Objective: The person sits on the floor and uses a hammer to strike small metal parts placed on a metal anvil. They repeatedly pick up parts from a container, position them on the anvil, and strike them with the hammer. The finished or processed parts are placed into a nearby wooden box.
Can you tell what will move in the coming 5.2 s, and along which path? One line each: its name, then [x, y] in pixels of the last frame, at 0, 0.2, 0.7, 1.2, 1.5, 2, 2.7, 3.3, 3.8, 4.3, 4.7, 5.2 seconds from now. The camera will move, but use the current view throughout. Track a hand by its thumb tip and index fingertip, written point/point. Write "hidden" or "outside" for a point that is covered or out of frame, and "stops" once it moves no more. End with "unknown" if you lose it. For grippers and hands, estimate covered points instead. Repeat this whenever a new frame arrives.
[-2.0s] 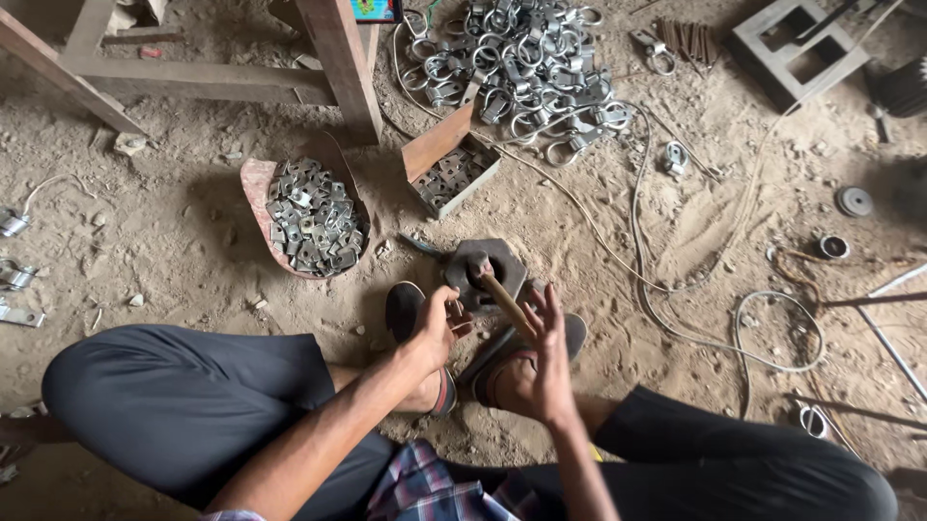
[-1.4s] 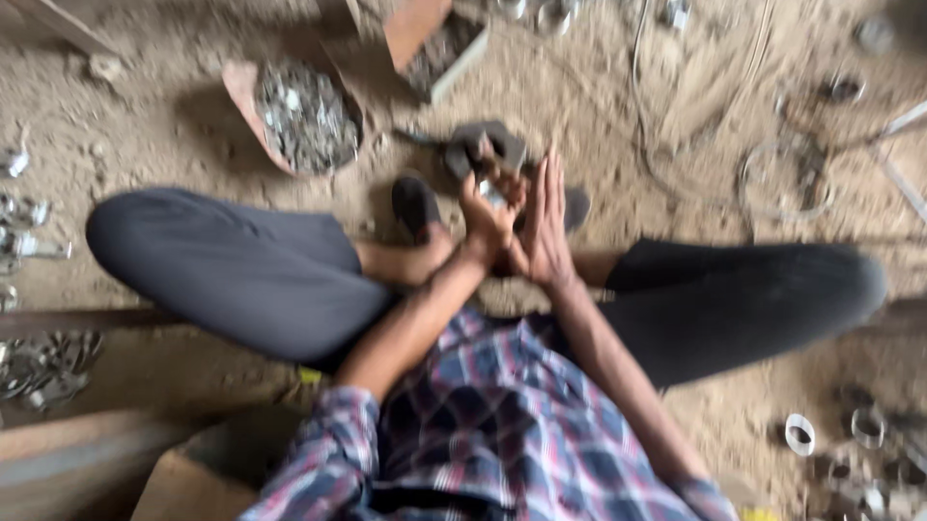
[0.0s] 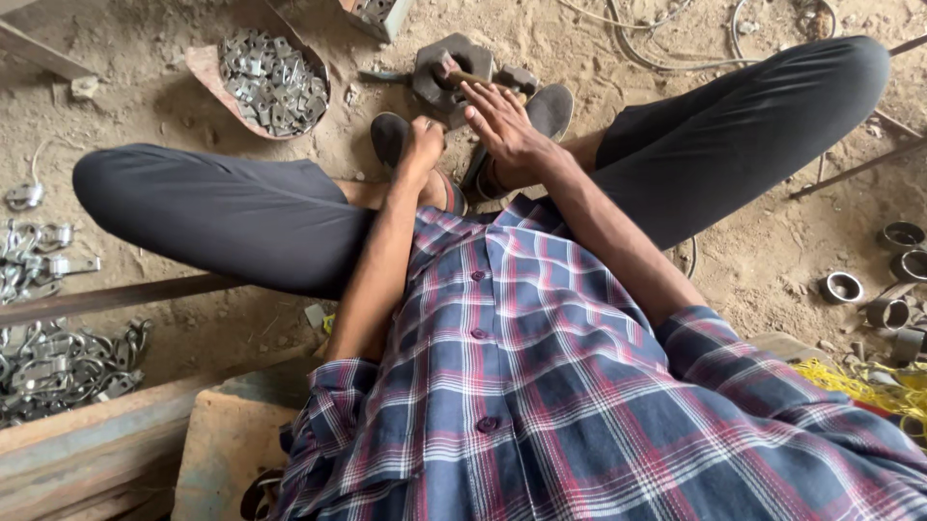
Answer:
small metal bracket with hole: hidden [451, 131] [447, 126] [432, 118] [443, 116] [445, 113] [444, 105] [443, 103] [442, 104] [441, 97] [439, 85] [414, 89]
left hand: [440, 124]/[441, 128] [443, 129]/[446, 128] [453, 129]/[437, 109] [442, 116]/[420, 100] [447, 116]/[435, 100] [449, 116]/[445, 107] [444, 107]/[436, 91] [444, 106]/[438, 91] [442, 105]/[438, 91] [442, 98]/[439, 84] [440, 83]/[434, 73] [407, 90]/[411, 85]
right hand: [471, 113]/[469, 83] [472, 117]/[465, 105] [477, 142]/[459, 77] [476, 127]/[448, 73] [488, 132]/[455, 103] [487, 122]/[461, 84] [480, 121]/[455, 104] [481, 121]/[459, 109] [478, 123]/[456, 113] [480, 118]/[459, 109] [477, 121]/[455, 87] [455, 99]/[433, 77]

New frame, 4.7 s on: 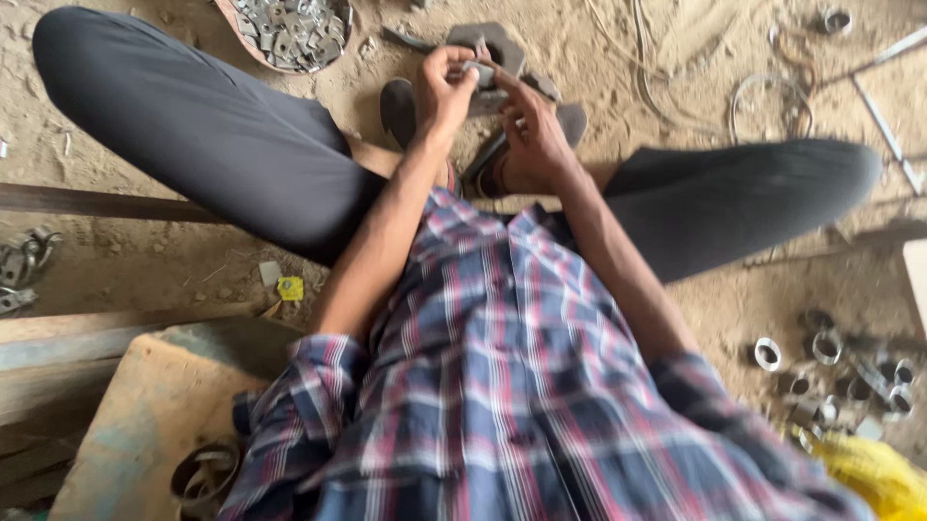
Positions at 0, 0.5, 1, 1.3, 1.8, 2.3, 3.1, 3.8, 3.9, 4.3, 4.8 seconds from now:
wooden-handled ball-peen hammer: [500, 69] [500, 69] [500, 69] [500, 69] [471, 74] [506, 41] [510, 55] outside [467, 47] [462, 34] [464, 22]
small metal bracket with hole: [479, 74] [454, 66] [462, 77] [459, 41] [431, 46] [440, 34] [455, 37] [446, 33] stops
left hand: [477, 71]/[475, 58] [443, 66]/[447, 62] [450, 91]/[458, 76] [451, 61]/[444, 46] [439, 76]/[425, 53] [444, 64]/[433, 30] [464, 87]/[445, 34] [433, 81]/[408, 45] [437, 82]/[410, 43] [432, 84]/[407, 48] [431, 87]/[404, 50]
right hand: [511, 124]/[502, 82] [495, 95]/[481, 64] [496, 75]/[495, 27] [490, 95]/[506, 40] [485, 101]/[492, 57] [508, 80]/[516, 36] [510, 86]/[514, 37] [489, 22]/outside [475, 65]/[475, 27] [473, 58]/[468, 12] [469, 44]/outside

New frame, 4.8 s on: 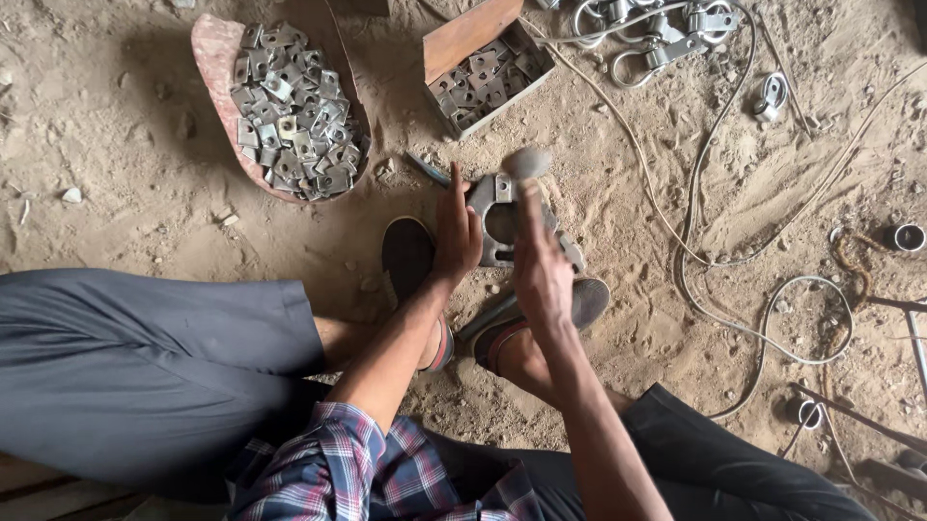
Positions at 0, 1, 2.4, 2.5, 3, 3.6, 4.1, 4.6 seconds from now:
wooden-handled ball-peen hammer: [527, 182] [559, 221] [561, 227] [561, 230] [561, 232] [562, 230] [562, 227] [564, 216]
left hand: [468, 211]/[451, 169] [481, 219]/[488, 192] [492, 219]/[492, 180] [492, 220]/[492, 181] [493, 221]/[495, 181] [493, 221]/[495, 181] [492, 219]/[496, 182] [493, 212]/[479, 167]
right hand: [521, 227]/[539, 180] [553, 272]/[568, 224] [555, 276]/[576, 235] [555, 275]/[576, 235] [555, 280]/[576, 238] [556, 279]/[577, 237] [556, 276]/[576, 234] [556, 263]/[576, 224]

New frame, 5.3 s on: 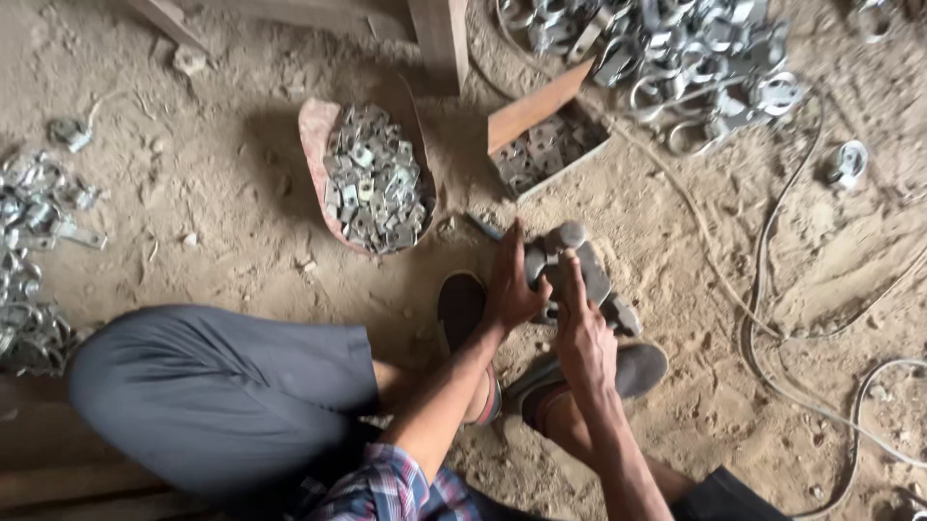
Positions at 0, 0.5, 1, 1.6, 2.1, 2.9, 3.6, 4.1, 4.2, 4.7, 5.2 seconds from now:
wooden-handled ball-peen hammer: [566, 252] [616, 279] [624, 281] [609, 289] [610, 289] stops
left hand: [542, 278]/[516, 220] [540, 281]/[551, 240] [543, 280]/[555, 246] [543, 277]/[548, 236] [551, 271]/[544, 235] [550, 270]/[545, 234] [550, 274]/[560, 251] [556, 275]/[554, 253] [559, 274]/[553, 251] [558, 272]/[552, 250] [546, 267]/[548, 244]
right hand: [560, 307]/[575, 258] [601, 331]/[621, 285] [603, 328]/[632, 289] [602, 338]/[621, 296] stops

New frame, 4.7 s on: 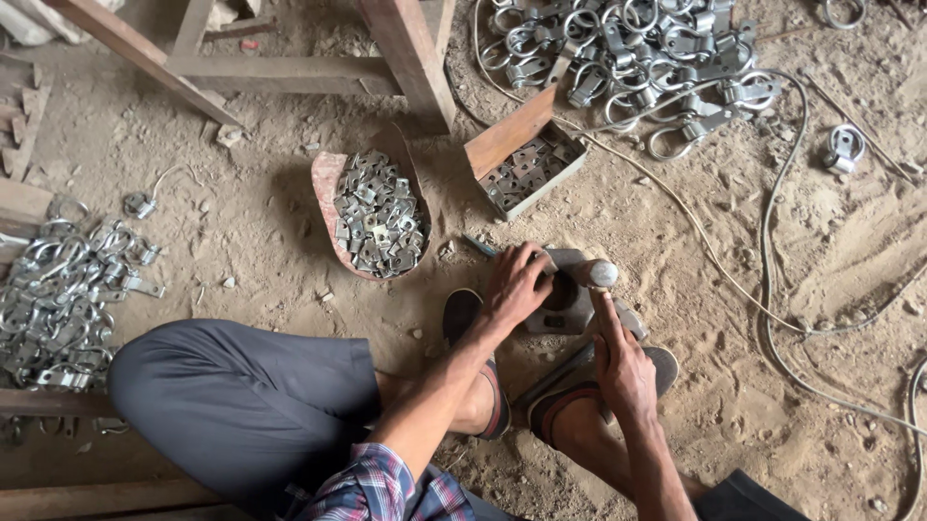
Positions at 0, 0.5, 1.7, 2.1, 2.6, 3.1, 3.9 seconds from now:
wooden-handled ball-peen hammer: [598, 287] [599, 287] [604, 287] [606, 288] [607, 287] [597, 282] [562, 250]
left hand: [553, 281]/[544, 260] [545, 279]/[543, 256] [539, 269]/[559, 242] [552, 279]/[561, 237] [561, 278]/[560, 242] [544, 275]/[542, 229] [530, 267]/[521, 223]
right hand: [597, 338]/[608, 293] [598, 336]/[610, 293] [603, 337]/[613, 293] [603, 338]/[616, 293] [604, 337]/[615, 294] [600, 329]/[608, 291] [564, 305]/[569, 260]

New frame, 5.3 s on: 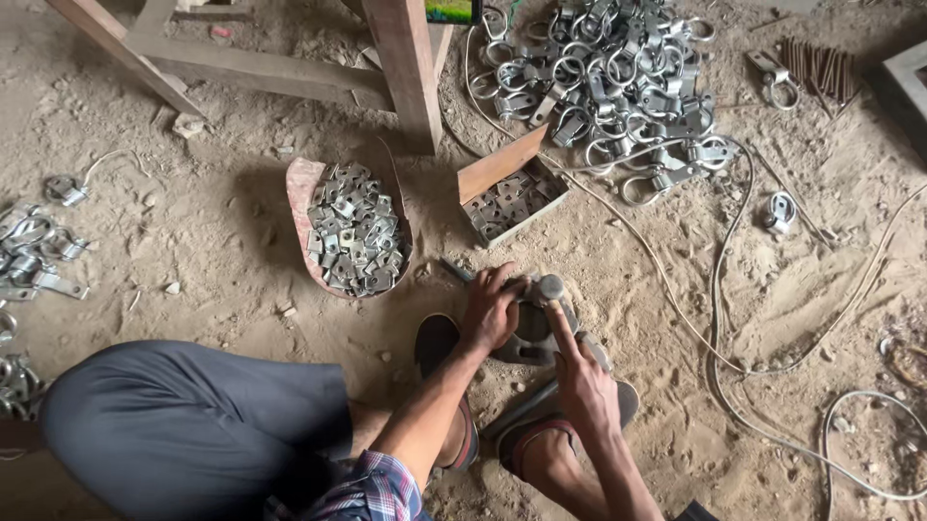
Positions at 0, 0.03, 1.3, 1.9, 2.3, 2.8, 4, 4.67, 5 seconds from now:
wooden-handled ball-peen hammer: [552, 302] [555, 304] [576, 299] [535, 280] [572, 301] [584, 325] stops
left hand: [513, 296]/[525, 279] [513, 297]/[525, 280] [507, 288]/[516, 253] [498, 293]/[498, 251] [501, 289]/[514, 257] [520, 297]/[536, 274] stops
right hand: [558, 356]/[562, 307] [560, 357]/[565, 309] [575, 344]/[585, 306] [541, 332]/[542, 287] [575, 352]/[578, 310] [586, 374]/[594, 331] stops

